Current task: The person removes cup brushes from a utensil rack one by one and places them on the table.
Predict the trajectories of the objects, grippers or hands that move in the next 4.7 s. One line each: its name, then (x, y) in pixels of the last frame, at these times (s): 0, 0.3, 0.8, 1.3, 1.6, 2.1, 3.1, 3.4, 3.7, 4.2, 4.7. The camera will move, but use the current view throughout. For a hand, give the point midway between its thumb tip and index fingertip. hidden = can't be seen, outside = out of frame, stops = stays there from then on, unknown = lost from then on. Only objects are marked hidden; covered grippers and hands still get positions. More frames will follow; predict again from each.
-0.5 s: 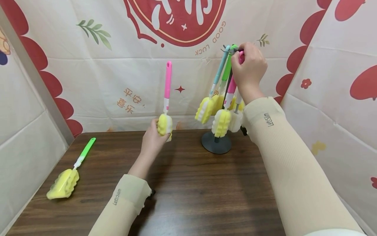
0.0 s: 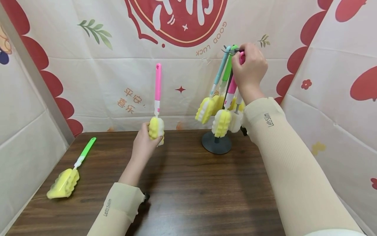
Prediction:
pink-handled yellow sponge brush: (157, 108) (153, 109) (149, 113) (141, 117) (136, 120) (126, 128) (109, 145) (105, 150) (109, 156) (98, 160) (94, 164)
left hand: (162, 131) (157, 132) (152, 136) (141, 140) (135, 143) (126, 148) (108, 160) (105, 165) (107, 170) (99, 172) (94, 174)

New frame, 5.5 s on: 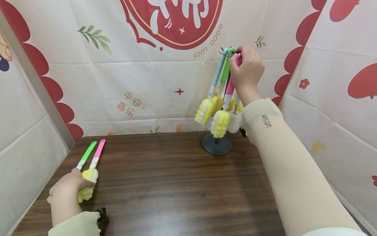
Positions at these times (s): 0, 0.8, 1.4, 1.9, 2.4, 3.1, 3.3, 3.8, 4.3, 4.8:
left hand: (92, 179) (87, 175) (88, 160) (97, 154) (113, 148) (137, 139) (140, 138) (153, 139) (158, 133) (164, 131)
right hand: (243, 51) (243, 51) (242, 51) (242, 51) (241, 51) (239, 50) (239, 50) (246, 45) (239, 44) (235, 48)

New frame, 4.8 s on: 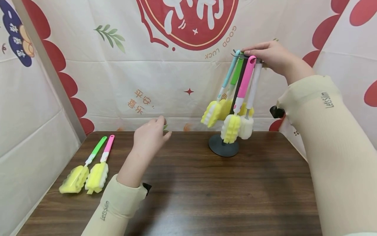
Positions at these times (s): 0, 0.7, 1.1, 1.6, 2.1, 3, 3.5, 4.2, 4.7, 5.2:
left hand: (173, 131) (178, 128) (188, 123) (203, 123) (216, 126) (229, 129) stops

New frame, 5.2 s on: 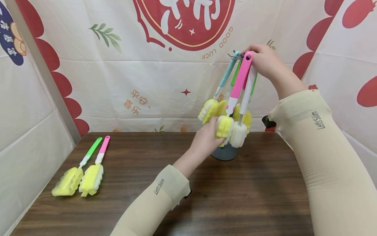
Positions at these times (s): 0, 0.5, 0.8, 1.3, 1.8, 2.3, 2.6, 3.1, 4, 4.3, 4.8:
pink-handled yellow sponge brush: (232, 104) (223, 104) (217, 106) (206, 107) (194, 109) (183, 111) (176, 114) (165, 116) (145, 121) (139, 122) (133, 132)
left hand: (228, 128) (221, 130) (215, 131) (206, 133) (196, 135) (186, 137) (178, 139) (167, 141) (147, 143) (143, 144) (135, 152)

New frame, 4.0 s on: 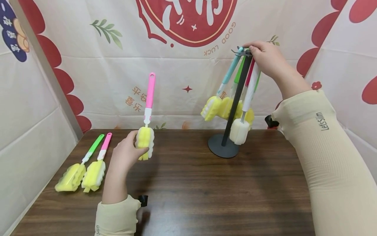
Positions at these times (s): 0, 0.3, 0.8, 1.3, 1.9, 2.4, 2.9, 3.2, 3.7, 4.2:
pink-handled yellow sponge brush: (147, 118) (141, 120) (134, 129) (133, 136) (131, 148) (124, 155) (119, 159) (116, 159) stops
left hand: (149, 140) (145, 142) (138, 149) (135, 155) (132, 166) (125, 169) (120, 170) (118, 170) (118, 169) (118, 163)

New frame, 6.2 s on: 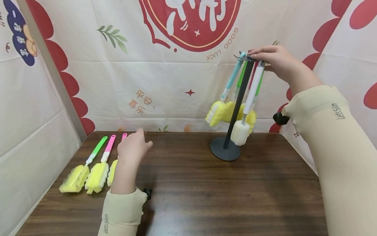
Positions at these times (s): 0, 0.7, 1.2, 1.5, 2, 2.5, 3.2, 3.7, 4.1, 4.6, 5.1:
black utensil rack: (237, 108) (236, 109) (237, 110) (235, 111) (232, 111) stops
white sponge brush: (248, 107) (248, 107) (248, 107) (248, 107) (248, 107) (248, 107) (248, 107) (248, 107) (224, 106) (226, 107) (227, 109)
left hand: (153, 140) (178, 137) (191, 136) (199, 133) (206, 132) (212, 126) (217, 124) (219, 125) (222, 128) (224, 128) (229, 128)
right hand: (254, 55) (252, 57) (253, 57) (250, 57) (246, 57) (245, 57) (242, 54) stops

